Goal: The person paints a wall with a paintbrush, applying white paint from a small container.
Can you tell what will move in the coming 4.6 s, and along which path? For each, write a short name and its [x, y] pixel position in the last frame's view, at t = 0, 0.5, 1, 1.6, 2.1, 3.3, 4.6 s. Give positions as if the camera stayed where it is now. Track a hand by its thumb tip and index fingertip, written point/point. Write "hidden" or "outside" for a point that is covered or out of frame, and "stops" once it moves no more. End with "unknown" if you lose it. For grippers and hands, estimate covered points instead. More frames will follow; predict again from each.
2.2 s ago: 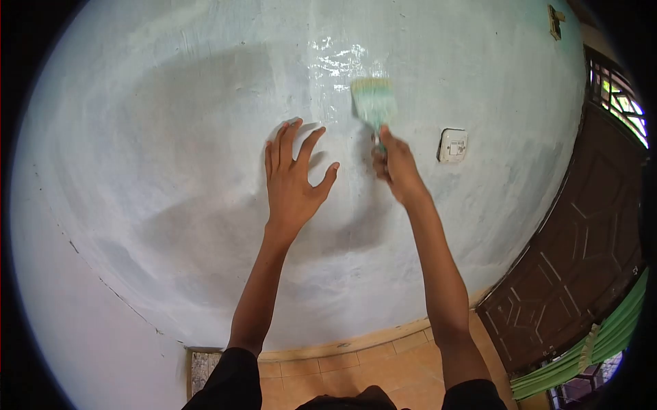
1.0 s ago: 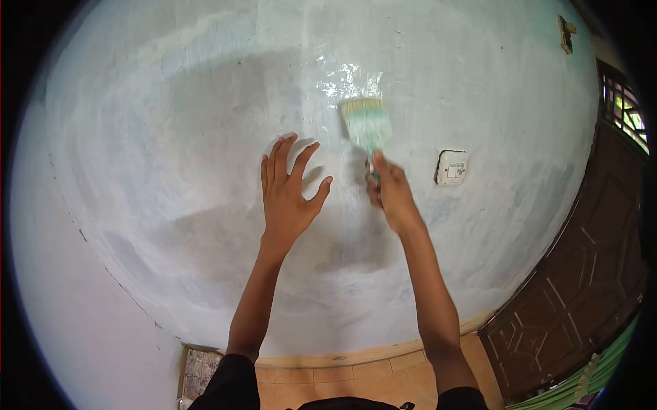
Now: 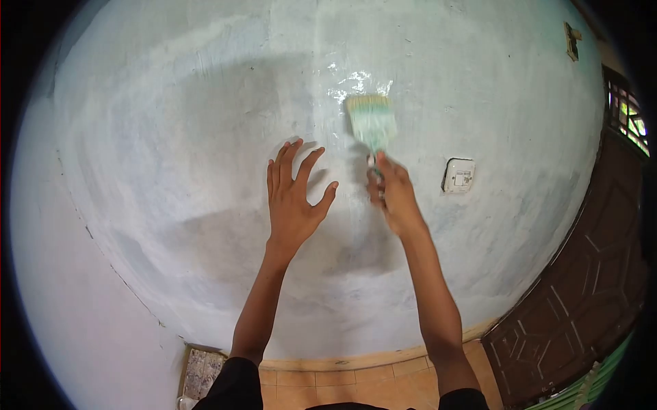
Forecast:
wide green paintbrush: [374, 130] [381, 134] [383, 126] [367, 88] [362, 75] [401, 184] [415, 99]
left hand: [326, 184]/[323, 169] [332, 188]/[326, 170] [330, 188]/[325, 178] [330, 186]/[324, 171] [331, 177]/[324, 160] [339, 214]/[332, 186] [360, 211]/[355, 181]
right hand: [377, 151]/[371, 172] [386, 154]/[376, 175] [386, 144]/[377, 166] [374, 106]/[363, 126] [368, 90]/[356, 109] [407, 195]/[395, 212] [424, 116]/[409, 135]

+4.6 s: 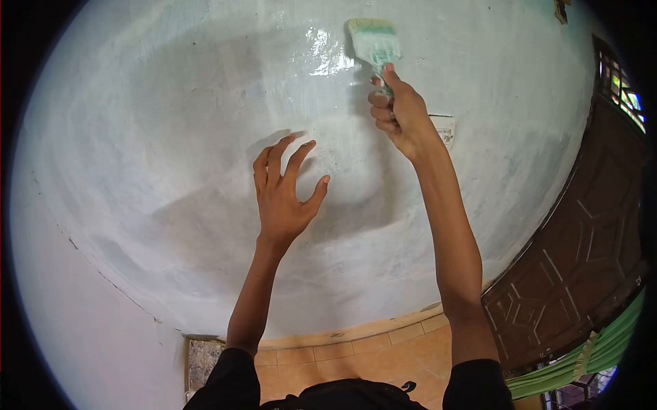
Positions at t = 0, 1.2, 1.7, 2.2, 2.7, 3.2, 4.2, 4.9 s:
wide green paintbrush: [377, 48] [376, 84] [374, 75] [366, 56] [360, 76] [356, 69] [378, 95] [385, 177]
left hand: [323, 180]/[313, 147] [325, 175]/[316, 146] [327, 159]/[316, 123] [314, 138]/[301, 100] unknown
right hand: [389, 67]/[373, 90] [385, 101]/[371, 125] [382, 90]/[372, 118] [374, 68]/[361, 94] [370, 96]/[356, 119] [366, 84]/[355, 111] [386, 110]/[374, 133] [388, 203]/[374, 210]

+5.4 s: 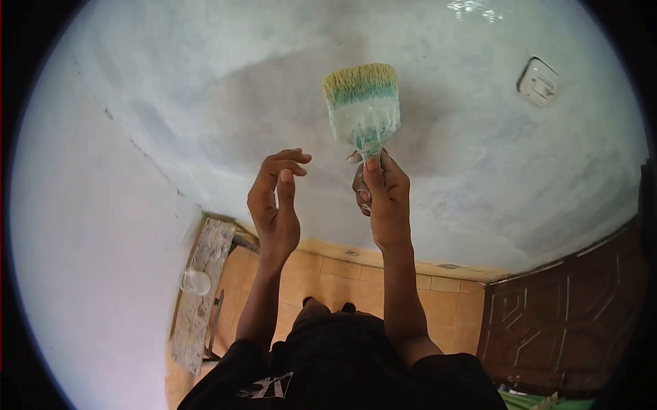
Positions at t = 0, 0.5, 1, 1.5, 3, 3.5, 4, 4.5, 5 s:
wide green paintbrush: [365, 123] [229, 165] [141, 224] [130, 246] [187, 286] [193, 285] stops
left hand: [288, 168]/[300, 169] [195, 217]/[214, 220] [130, 261]/[142, 259] [122, 276]/[129, 275] [187, 296]/[183, 295] stops
right hand: [367, 156]/[349, 161] [237, 189]/[235, 198] [146, 238]/[157, 247] [135, 255]/[141, 260] [190, 284]/[188, 283] [198, 284]/[199, 285] stops

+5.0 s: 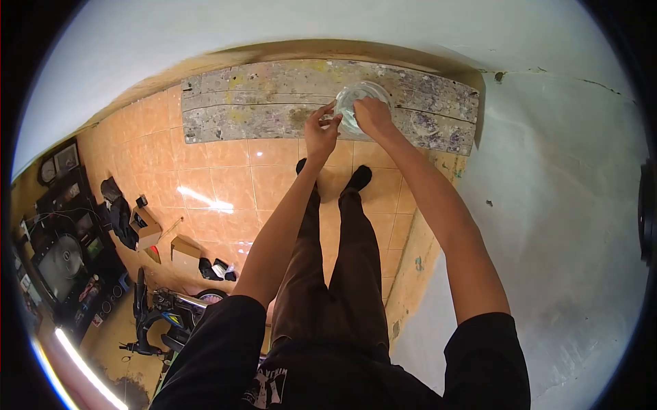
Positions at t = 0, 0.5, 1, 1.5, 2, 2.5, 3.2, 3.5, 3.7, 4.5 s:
wide green paintbrush: [352, 115] [352, 104] [351, 105] [351, 109] [354, 108] [377, 121] [377, 121] [380, 120] [386, 120] [549, 325]
left hand: [341, 116]/[335, 101] [342, 115]/[335, 101] [343, 115]/[336, 101] [343, 114]/[337, 99] [344, 112]/[336, 99] [340, 105]/[336, 97] [329, 116]/[326, 110] [331, 133]/[329, 128] [338, 130]/[335, 125] [457, 267]/[460, 240]
right hand: [355, 112]/[359, 110] [357, 100]/[363, 99] [355, 111]/[355, 113] [357, 104]/[359, 105] [358, 109]/[360, 106] [389, 133]/[391, 124] [389, 144]/[381, 141] [388, 145]/[380, 142] [392, 147]/[384, 144] [520, 360]/[514, 334]

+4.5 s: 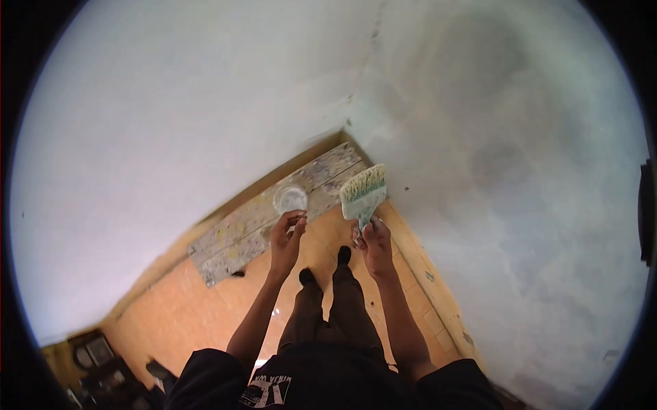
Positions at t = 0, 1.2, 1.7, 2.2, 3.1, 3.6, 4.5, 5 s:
wide green paintbrush: [364, 201] [606, 354] hidden hidden hidden hidden hidden hidden
left hand: [304, 220]/[304, 214] [576, 325]/[578, 316] [608, 330]/[611, 321] [627, 309]/[630, 303] unknown
right hand: [367, 224]/[357, 221] [590, 370]/[594, 363] unknown

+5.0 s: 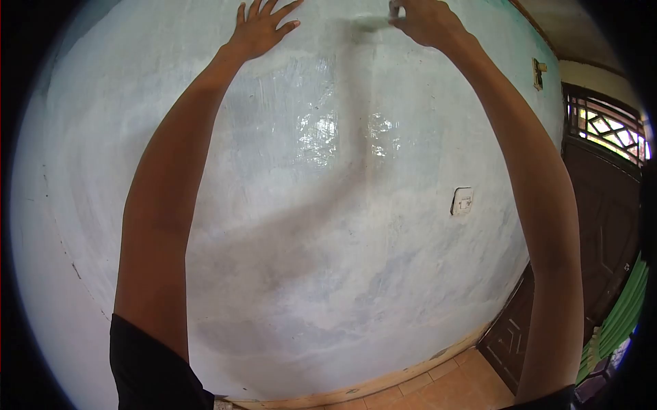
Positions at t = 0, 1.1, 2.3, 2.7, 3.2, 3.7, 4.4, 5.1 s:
wide green paintbrush: [376, 23] [371, 53] [357, 18] [354, 39] [339, 31] [342, 40] [321, 37] [321, 69]
left hand: [295, 24]/[298, 0] [290, 23]/[295, 1] [283, 23]/[292, 5] [274, 27]/[285, 9] [275, 27]/[285, 9] [274, 27]/[284, 9] [274, 29]/[283, 9] [257, 35]/[264, 9]
right hand: [398, 19]/[397, 15] [393, 53]/[396, 50] [379, 24]/[378, 16] [376, 41]/[375, 33] [345, 40]/[343, 49] [344, 54]/[347, 64] [328, 47]/[322, 60] [331, 75]/[327, 94]

